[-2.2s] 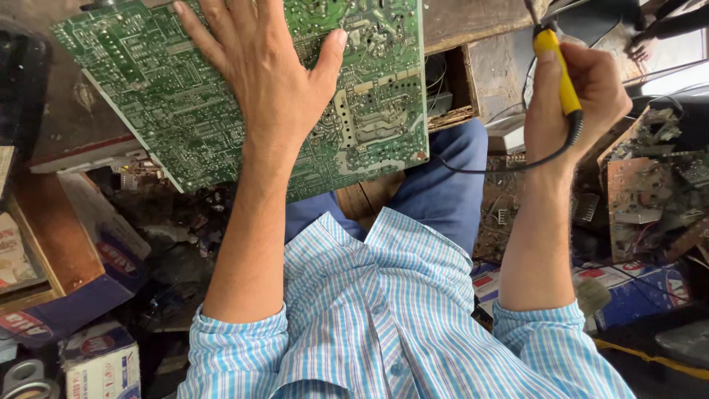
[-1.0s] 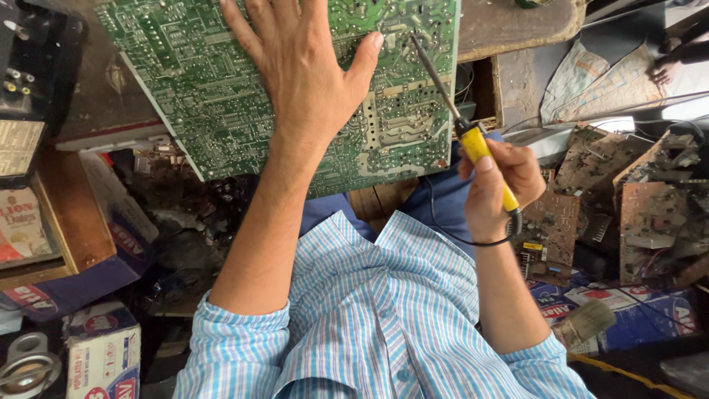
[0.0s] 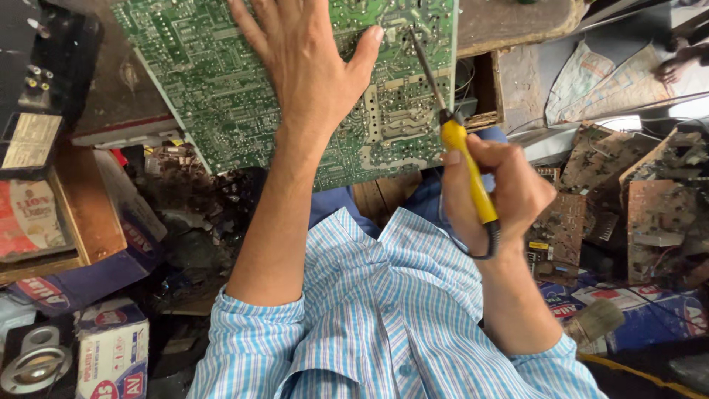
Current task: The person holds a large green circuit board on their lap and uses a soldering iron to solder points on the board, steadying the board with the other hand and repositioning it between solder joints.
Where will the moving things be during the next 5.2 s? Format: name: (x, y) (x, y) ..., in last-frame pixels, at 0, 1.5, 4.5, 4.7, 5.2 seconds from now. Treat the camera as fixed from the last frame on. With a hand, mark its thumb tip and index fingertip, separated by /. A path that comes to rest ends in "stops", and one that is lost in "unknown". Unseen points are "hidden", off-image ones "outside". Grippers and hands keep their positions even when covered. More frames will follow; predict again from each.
yellow-handled soldering iron: (453, 133) (477, 134) stops
left hand: (376, 27)/outside (373, 32)/outside (388, 59)/outside stops
right hand: (461, 148)/(477, 150) (487, 150)/(497, 142) (497, 157)/(501, 144) (490, 157)/(498, 146) (497, 156)/(495, 145)

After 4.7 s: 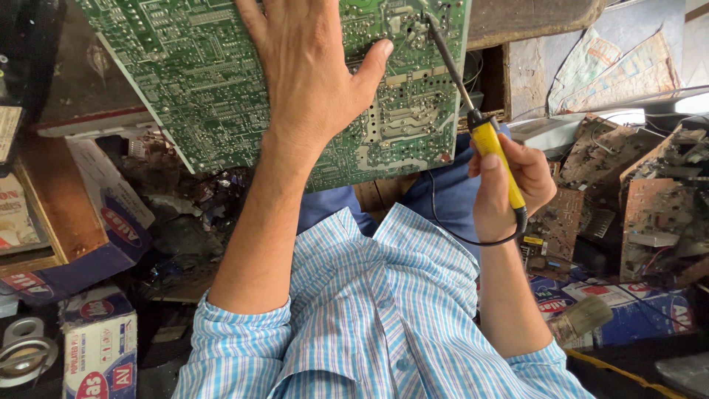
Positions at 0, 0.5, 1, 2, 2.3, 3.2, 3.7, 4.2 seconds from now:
yellow-handled soldering iron: (483, 134) (484, 134) (483, 132) (597, 79) (496, 153) (494, 120) (505, 125) (502, 121)
left hand: (387, 46)/outside (389, 43)/outside (384, 46)/outside (362, 64)/outside (371, 62)/outside (374, 56)/outside (368, 62)/outside (368, 62)/outside
right hand: (493, 155)/(501, 143) (500, 154)/(498, 141) (494, 152)/(509, 142) (602, 103)/(610, 95) (508, 174)/(526, 158) (519, 134)/(513, 125) (524, 140)/(525, 131) (526, 138)/(524, 127)

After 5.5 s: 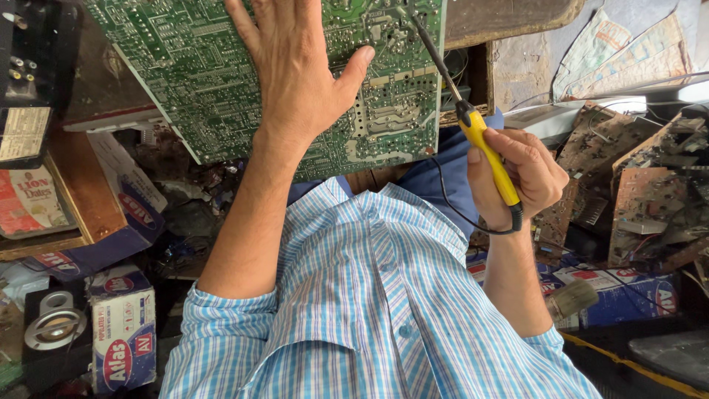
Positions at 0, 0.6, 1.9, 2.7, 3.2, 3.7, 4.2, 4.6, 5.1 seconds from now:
yellow-handled soldering iron: (473, 124) (458, 130) (507, 132) (482, 151) (484, 143) (481, 139) (477, 135) stops
right hand: (477, 141)/(494, 131) (457, 149)/(470, 141) (506, 153)/(527, 143) (503, 167)/(505, 157) (485, 162)/(500, 155) (482, 156)/(495, 148) stops

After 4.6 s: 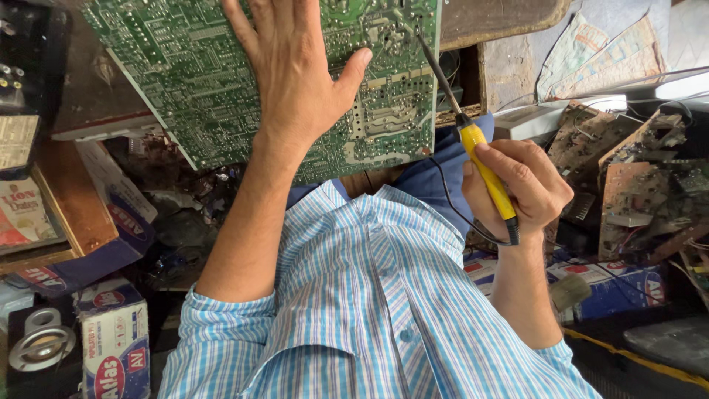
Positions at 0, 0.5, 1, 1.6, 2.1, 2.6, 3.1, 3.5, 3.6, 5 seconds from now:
yellow-handled soldering iron: (470, 134) (469, 135) (470, 133) (470, 132) (479, 138) (471, 136) (528, 104) (480, 142) (476, 139) (467, 132)
left hand: (362, 59)/outside (365, 57)/outside (368, 56)/outside (370, 52)/outside (373, 50)/outside (373, 52)/outside (365, 52)/outside unknown
right hand: (473, 156)/(482, 143) (474, 157)/(483, 145) (473, 156)/(485, 143) (472, 156)/(483, 143) (480, 158)/(492, 147) (475, 159)/(485, 149) (534, 131)/(557, 124) (483, 159)/(499, 153) (477, 157)/(494, 150) (467, 152)/(483, 143)

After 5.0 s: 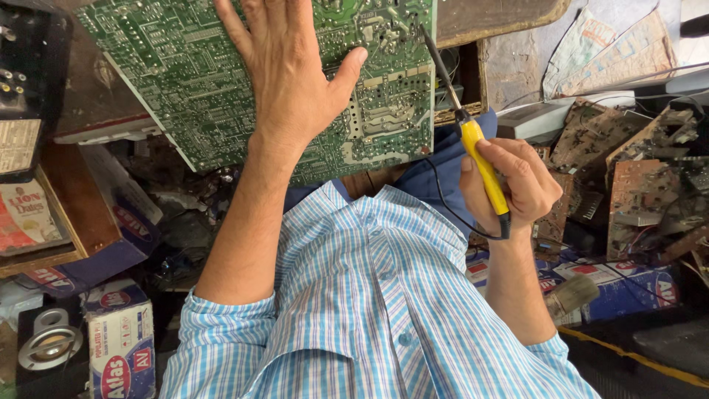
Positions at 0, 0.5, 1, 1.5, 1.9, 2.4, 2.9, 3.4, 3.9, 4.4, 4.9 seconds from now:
yellow-handled soldering iron: (469, 131) (470, 133) (473, 135) (468, 140) (468, 141) (471, 141) (544, 111) (563, 61) (531, 101) (474, 130) (497, 118)
right hand: (469, 151)/(485, 142) (471, 151)/(485, 142) (474, 155)/(489, 147) (472, 158)/(486, 152) (472, 161)/(484, 152) (473, 159)/(487, 151) (541, 138)/(561, 127) (570, 78)/(579, 80) (536, 126)/(553, 118) (478, 152)/(494, 142) (520, 132)/(519, 120)

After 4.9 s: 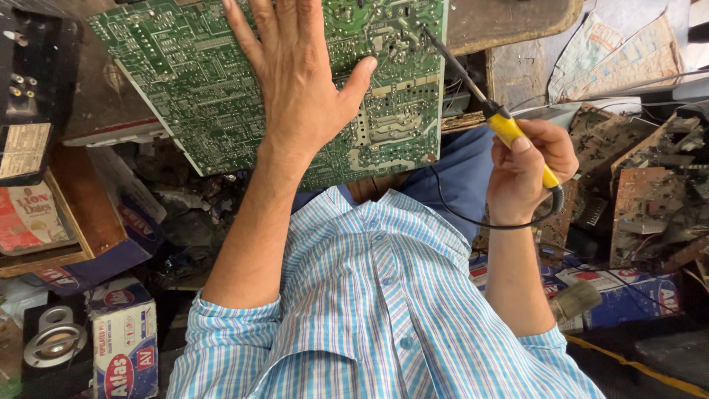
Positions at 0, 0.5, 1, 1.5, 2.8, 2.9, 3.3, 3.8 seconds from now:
yellow-handled soldering iron: (503, 125) (506, 115) (509, 114) (479, 126) (457, 136) (470, 135) (516, 131) (499, 132)
right hand: (526, 139)/(525, 127) (532, 124)/(523, 116) (535, 124)/(522, 115) (487, 147)/(499, 141) (458, 159)/(470, 153) (471, 158)/(487, 152) (542, 150)/(538, 138) (527, 141)/(520, 132)

